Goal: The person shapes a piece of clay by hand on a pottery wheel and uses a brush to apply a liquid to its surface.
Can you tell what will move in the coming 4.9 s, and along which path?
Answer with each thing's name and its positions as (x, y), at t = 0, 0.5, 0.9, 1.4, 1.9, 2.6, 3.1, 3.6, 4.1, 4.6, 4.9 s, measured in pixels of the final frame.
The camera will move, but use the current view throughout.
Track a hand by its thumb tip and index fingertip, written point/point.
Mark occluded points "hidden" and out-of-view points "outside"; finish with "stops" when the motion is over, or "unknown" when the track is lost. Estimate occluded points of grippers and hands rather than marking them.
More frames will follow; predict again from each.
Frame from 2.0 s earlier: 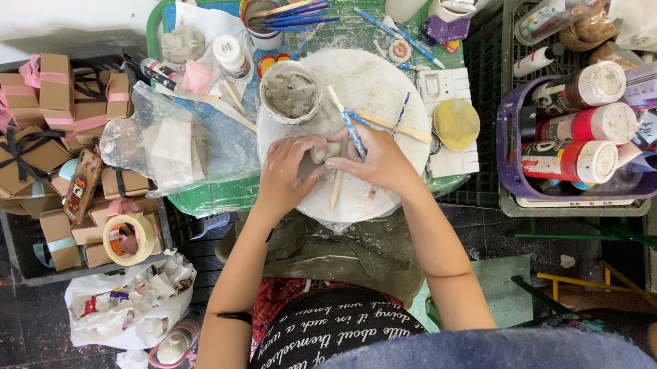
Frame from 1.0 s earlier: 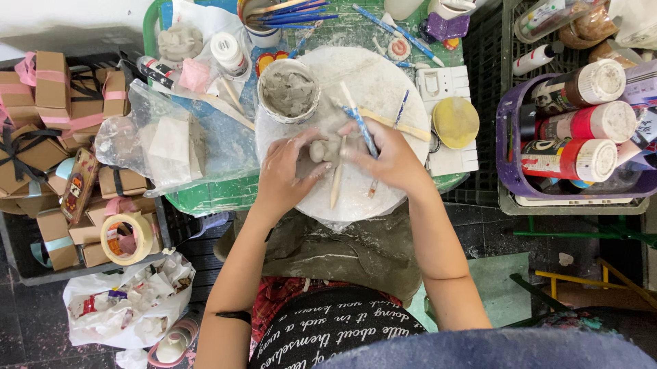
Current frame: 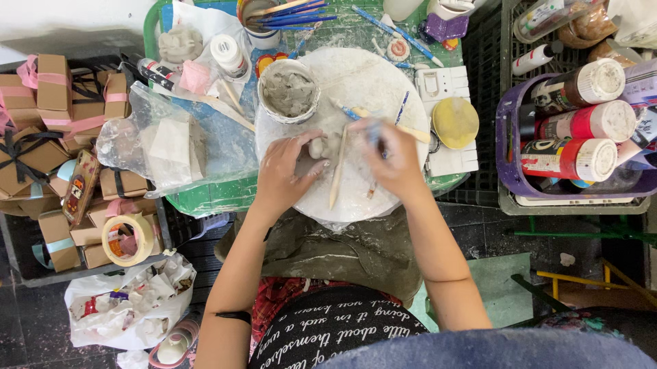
blue and white sculpting tool: (378, 141) (378, 167) (369, 178) (370, 181) (382, 178) (352, 182) (354, 151) (336, 155) stops
left hand: (327, 166)/(319, 136) (324, 161)/(316, 135) (325, 158)/(316, 134) (322, 154)/(316, 134) (321, 153)/(315, 134) (322, 155)/(316, 133) (320, 159)/(316, 132) (316, 162)/(314, 129) (318, 164)/(311, 118) stops
right hand: (358, 140)/(353, 127) (350, 150)/(365, 158) (343, 156)/(360, 170) (346, 160)/(361, 172) (362, 159)/(374, 168) (351, 164)/(333, 150) (374, 149)/(353, 134) (330, 157)/(334, 147) (328, 152)/(330, 142) (326, 156)/(332, 141) (327, 163)/(336, 146)

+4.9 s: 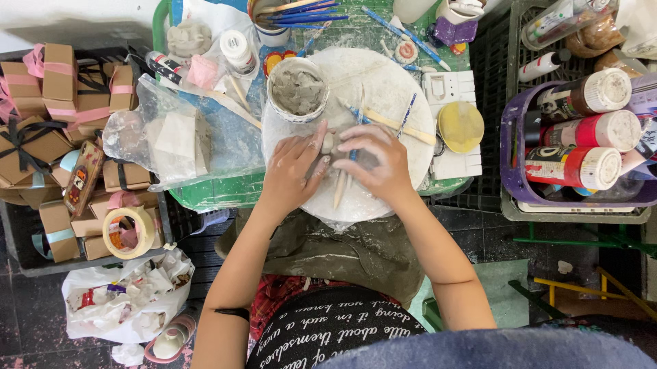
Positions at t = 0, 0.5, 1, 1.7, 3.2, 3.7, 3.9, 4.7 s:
left hand: (327, 162)/(323, 120) (328, 165)/(329, 125) (329, 167)/(327, 124) (330, 163)/(325, 121) (334, 173)/(324, 136) (335, 175)/(325, 138) stops
right hand: (335, 164)/(344, 148) (340, 162)/(343, 130) (343, 166)/(350, 134) (342, 161)/(344, 137) (336, 163)/(346, 143) (340, 165)/(350, 139) (336, 163)/(348, 135) (340, 169)/(356, 137)

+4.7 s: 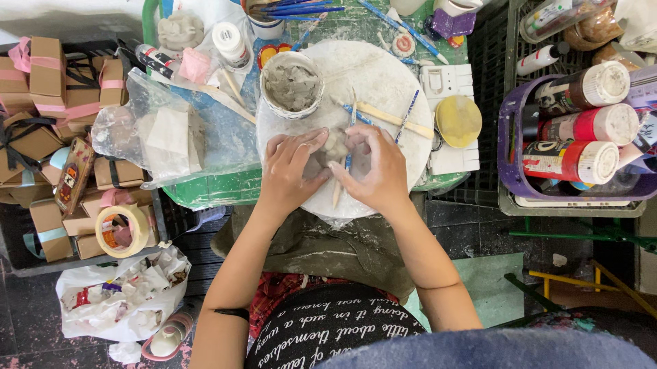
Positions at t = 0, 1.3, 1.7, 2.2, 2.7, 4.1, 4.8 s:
small gray clay figure: (334, 147) (335, 146) (336, 145) (331, 148) (321, 145) (327, 158) (334, 150)
thin blue speckled paintbrush: (396, 138) (396, 138) (396, 138) (396, 138) (396, 138) outside (407, 236)
left hand: (328, 173)/(325, 134) (331, 172)/(324, 135) (329, 172)/(326, 135) (333, 169)/(324, 134) (325, 168)/(312, 130) (332, 180)/(317, 147) (335, 172)/(323, 138)
right hand: (336, 165)/(352, 132) (336, 162)/(349, 136) (331, 162)/(349, 129) (348, 167)/(354, 142) (391, 152)/(389, 149) outside (380, 186)/(381, 182)

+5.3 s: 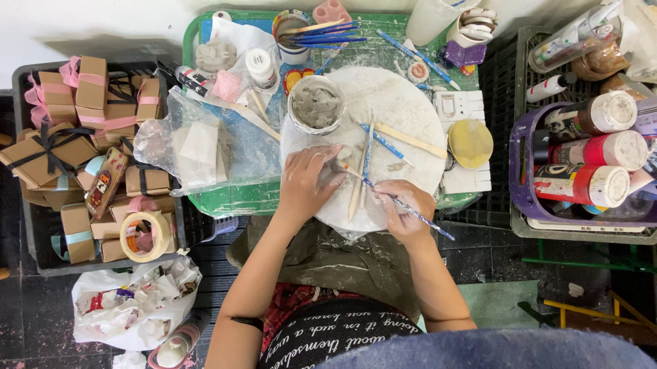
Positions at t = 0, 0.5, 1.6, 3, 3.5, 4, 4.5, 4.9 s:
thin blue speckled paintbrush: (398, 202) (411, 190) (415, 190) (378, 160) (380, 161) (380, 161) (380, 162) (378, 157)
right hand: (383, 193)/(384, 190) (394, 184)/(392, 178) (399, 184)/(396, 180) (351, 181)/(361, 157) (354, 180)/(363, 158) (357, 175)/(366, 159) (353, 179)/(365, 160) (347, 178)/(362, 156)

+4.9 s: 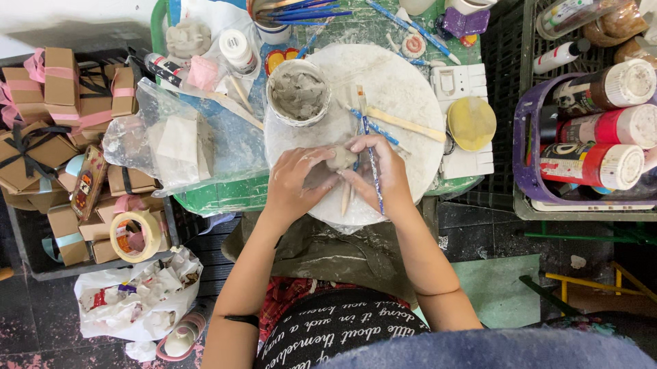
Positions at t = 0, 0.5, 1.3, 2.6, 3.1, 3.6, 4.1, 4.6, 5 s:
thin blue speckled paintbrush: (372, 152) (373, 152) (379, 155) (382, 151) (384, 151) (391, 153) (381, 163) (388, 169) (369, 178)
right hand: (341, 173)/(356, 149) (341, 173)/(358, 152) (352, 179)/(362, 154) (348, 169)/(367, 148) (354, 168)/(369, 150) (362, 165)/(376, 152) (361, 163)/(369, 166) (360, 161)/(371, 163) (352, 186)/(364, 184)

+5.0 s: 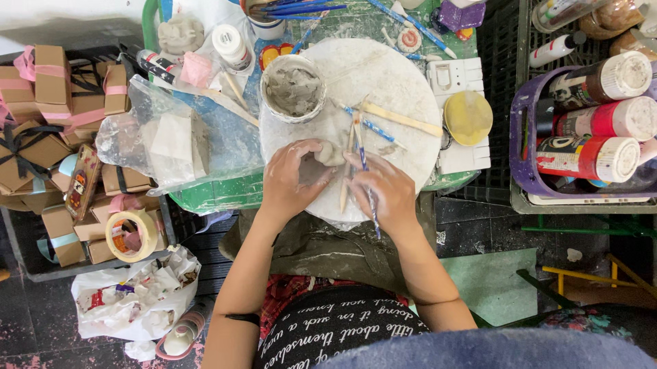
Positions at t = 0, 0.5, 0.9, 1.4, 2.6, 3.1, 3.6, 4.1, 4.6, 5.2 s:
thin blue speckled paintbrush: (366, 174) (378, 145) (367, 146) (368, 144) (374, 201) (380, 198) (394, 195) (405, 188) (414, 179) (414, 176)
left hand: (334, 172)/(317, 146) (333, 173)/(318, 145) (334, 172)/(322, 142) (334, 170)/(321, 140) (344, 167)/(325, 127) (347, 166)/(326, 130) (346, 166)/(324, 131) (345, 168)/(326, 134) (340, 171)/(328, 138) (336, 179)/(318, 142)
right hand: (349, 182)/(361, 180) (348, 163)/(364, 147) (338, 164)/(357, 148) (340, 161)/(357, 147) (365, 190)/(359, 181) (370, 186)/(367, 178) (385, 186)/(379, 180) (396, 177)/(387, 175) (407, 172)/(394, 170) (409, 171)/(402, 167)

